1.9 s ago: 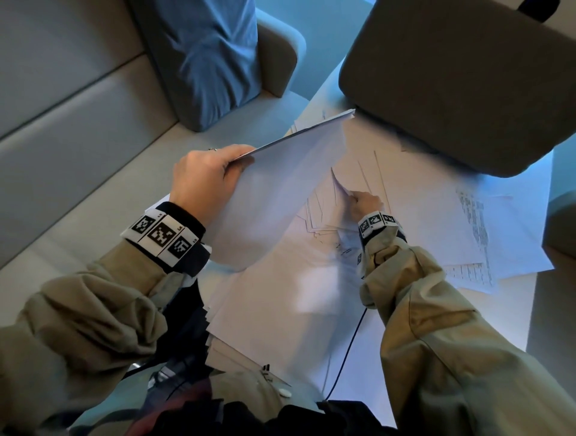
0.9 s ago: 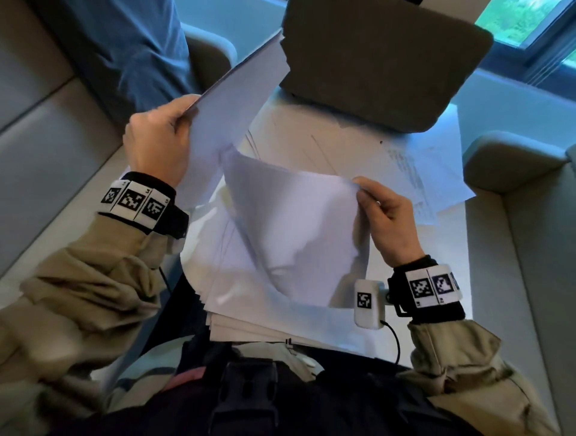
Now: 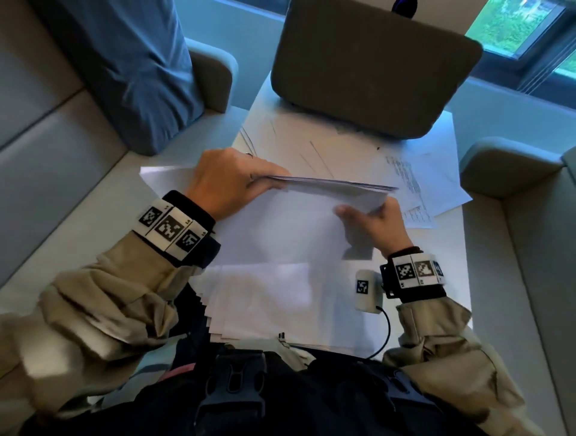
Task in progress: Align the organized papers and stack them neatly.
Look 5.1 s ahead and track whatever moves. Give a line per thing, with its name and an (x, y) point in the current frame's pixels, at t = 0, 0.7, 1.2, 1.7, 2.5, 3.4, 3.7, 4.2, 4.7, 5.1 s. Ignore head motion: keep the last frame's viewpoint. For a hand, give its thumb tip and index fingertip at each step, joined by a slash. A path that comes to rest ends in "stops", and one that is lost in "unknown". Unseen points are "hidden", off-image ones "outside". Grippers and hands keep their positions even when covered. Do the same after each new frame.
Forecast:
thick stack of white papers: (279, 310) (286, 296) (279, 286) (284, 280) (282, 266) stops
sheaf of white papers: (288, 216) (300, 283) (279, 282) hidden hidden hidden hidden hidden hidden hidden
white sheets with printed side: hidden (400, 195) (400, 195) (400, 195) (402, 185) (365, 223) (347, 235) (345, 231) (351, 232) (362, 264)
white paper sheet: (356, 166) (356, 166) (356, 166) (356, 166) (356, 166) (356, 166) (356, 166) (364, 182) (392, 169) (347, 219)
left hand: (282, 183)/(283, 175) (233, 255)/(220, 242) (235, 264)/(213, 245) (285, 271)/(282, 251) (316, 269)/(303, 255) (349, 240)/(339, 222) (330, 246)/(333, 235) (328, 245)/(332, 233) (332, 241)/(336, 227) (335, 209)/(342, 238)
right hand: (336, 210)/(344, 198) (366, 285)/(381, 283) (341, 286)/(354, 279) (396, 249)/(403, 242) (414, 212)/(418, 214) (398, 249)/(388, 233) (399, 207)/(413, 194) (405, 203)/(407, 201) (452, 188)/(448, 169) (411, 250)/(393, 230)

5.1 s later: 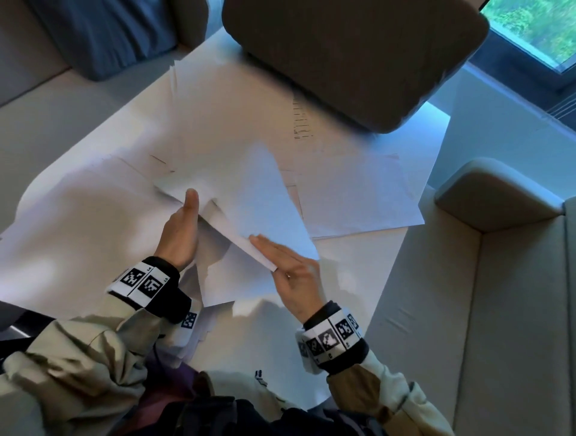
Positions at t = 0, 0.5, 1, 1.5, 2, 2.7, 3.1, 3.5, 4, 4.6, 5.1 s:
thick stack of white papers: (95, 238) (95, 238) (95, 238) (95, 238) (95, 238) (105, 269) (113, 263) stops
white sheets with printed side: (229, 265) (231, 226) (244, 205) (201, 213) (164, 241) (148, 258) hidden hidden hidden hidden hidden
white paper sheet: (248, 207) (241, 216) (254, 199) (211, 210) (185, 239) (167, 257) hidden hidden hidden hidden hidden
white sheet with creased corner: (358, 196) (358, 196) (358, 196) (358, 196) (358, 196) (358, 196) (358, 196) (340, 190) (339, 190) (328, 205) (213, 227)
left hand: (193, 188)/(210, 228) (211, 221)/(206, 221) (234, 230)/(201, 182) (211, 260)/(202, 224) (71, 207)/(70, 194) (103, 273)/(103, 222) (104, 273)/(106, 226) (104, 275)/(106, 228) (104, 274)/(106, 229) (126, 261)/(127, 219) (229, 228)/(231, 175)
right hand: (282, 266)/(259, 235) (245, 308)/(248, 253) (258, 286)/(261, 268) (271, 261)/(271, 256) (226, 276)/(256, 259) (214, 264)/(226, 252) (304, 240)/(324, 223) (319, 228)/(321, 226) (319, 225)/(317, 231) (374, 202)/(372, 195) (289, 221)/(264, 202)

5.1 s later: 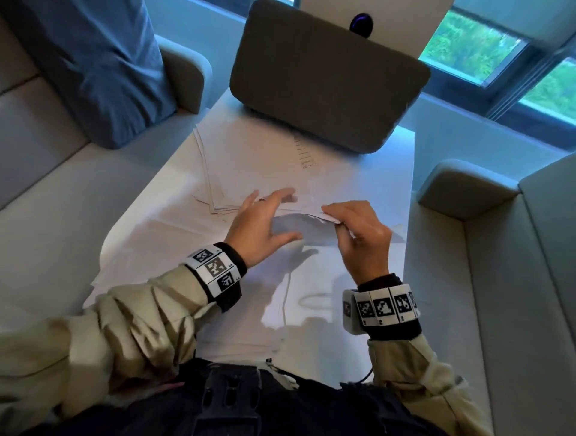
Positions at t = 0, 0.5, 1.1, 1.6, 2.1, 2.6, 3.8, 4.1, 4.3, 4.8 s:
thick stack of white papers: (207, 283) (207, 283) (200, 297) (196, 295) stops
white sheet with creased corner: (311, 225) (273, 222) (206, 283) (201, 285) (194, 286) stops
blank white sheet: hidden hidden hidden hidden (258, 167) (255, 162) (199, 160) (202, 152) (210, 135) (197, 112)
left hand: (301, 232)/(295, 196) (215, 180)/(214, 188) (147, 268)/(115, 254) (146, 264)/(114, 255) (159, 260)/(143, 228) (159, 257)/(151, 225) (202, 185)/(191, 131) (212, 175)/(199, 176) (191, 145)/(175, 143) (176, 123)/(160, 131)
right hand: (346, 218)/(330, 207) (320, 248)/(349, 248) (269, 285)/(296, 284) (258, 285)/(284, 282) (241, 234)/(251, 219) (225, 199)/(250, 188) (228, 165)/(220, 170) (214, 144)/(210, 131) (265, 129)/(286, 107) (227, 210)/(229, 187)

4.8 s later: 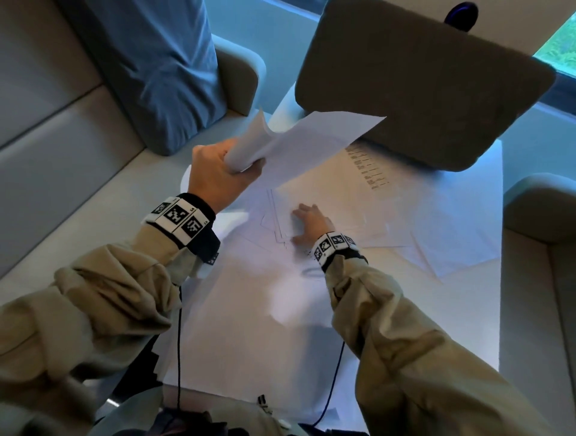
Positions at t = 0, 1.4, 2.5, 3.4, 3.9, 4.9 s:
blank white sheet: (292, 148) (295, 148) (356, 134) (337, 167) (267, 184) (261, 301)
printed table sheet marked H.R.: (324, 193) (304, 185) (344, 216) (330, 257) (407, 258) (393, 275)
left hand: (262, 158)/(244, 167) (277, 155)/(263, 153) (273, 198)/(262, 175) (233, 168)/(248, 157) (243, 176)/(243, 158) (223, 276)/(224, 259)
right hand: (293, 240)/(295, 212) (336, 174)/(335, 179) (429, 209)/(436, 204) (419, 253)/(417, 251) (517, 292)/(524, 285) (477, 326)/(479, 314)

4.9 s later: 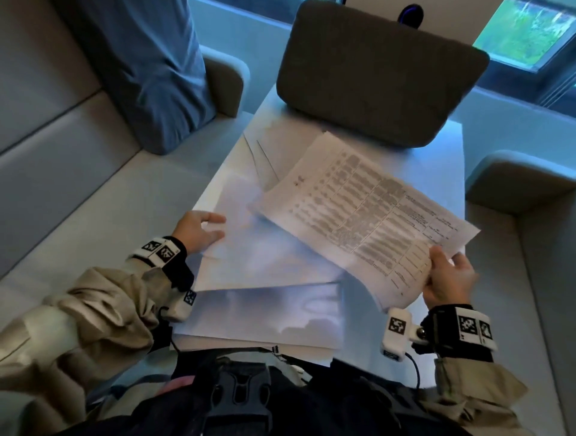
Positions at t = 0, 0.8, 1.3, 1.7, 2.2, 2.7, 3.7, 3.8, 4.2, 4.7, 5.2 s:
blank white sheet: (256, 247) (208, 252) hidden hidden hidden hidden hidden hidden hidden hidden hidden
printed table sheet marked H.R.: (364, 218) (275, 276) (274, 287) stops
thin bunch of white sheets: hidden (309, 169) (309, 169) (309, 169) (299, 161) (259, 173) (232, 132) (233, 133) (217, 102) (268, 124) (286, 145)
printed table sheet marked H.R.: hidden hidden hidden hidden hidden (296, 151) (296, 151) (293, 150) (287, 130) (281, 114) (276, 155)
left hand: (222, 233)/(223, 220) (204, 255)/(201, 245) (217, 267)/(208, 238) (218, 268)/(208, 238) (215, 261)/(208, 235) (257, 174)/(251, 157) (201, 134)/(206, 130) (201, 135)/(206, 130) (190, 127)/(182, 78) (284, 177)/(270, 135) (263, 164)/(274, 148)
right hand: (432, 247)/(434, 240) (339, 271)/(341, 274) (315, 223)/(320, 214) (292, 220)/(305, 208) (311, 187)/(304, 191) (293, 155)/(283, 157) (289, 213)/(294, 188) (300, 201)/(300, 186) (321, 166)/(315, 169) (297, 157)/(300, 149) (299, 173)/(302, 143)

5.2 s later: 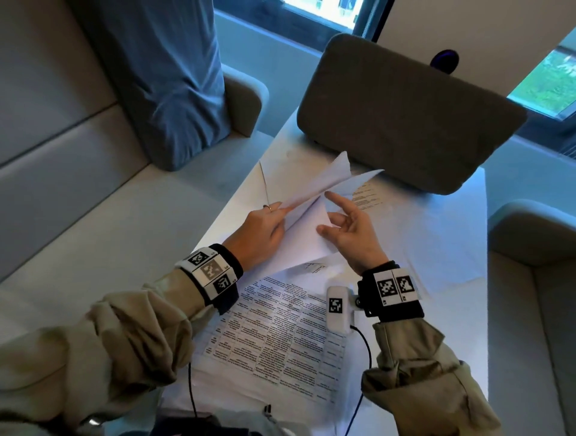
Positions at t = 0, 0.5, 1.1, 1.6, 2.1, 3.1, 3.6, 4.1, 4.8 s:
thin bunch of white sheets: (306, 193) (305, 183) (324, 174) (249, 163) (295, 205) (298, 199) (274, 220) (273, 330) hidden
printed table sheet marked H.R.: (301, 229) (310, 198) (295, 235) (362, 199) (318, 252) (305, 220) (284, 236) (275, 334) (270, 346)
left hand: (281, 219)/(294, 201) (281, 226)/(293, 202) (278, 214)/(289, 193) (267, 193)/(259, 166) (334, 261)/(310, 205) (270, 207)/(268, 194) (261, 233)/(229, 196) (202, 282)/(192, 271) (208, 303)/(213, 282)
right hand: (319, 230)/(325, 196) (331, 194)/(329, 185) (324, 220)/(329, 218) (402, 206)/(400, 217) (340, 214)/(302, 218) (340, 262)/(329, 273) (320, 293)/(314, 283) (347, 343)/(340, 336) (346, 323)/(353, 307)

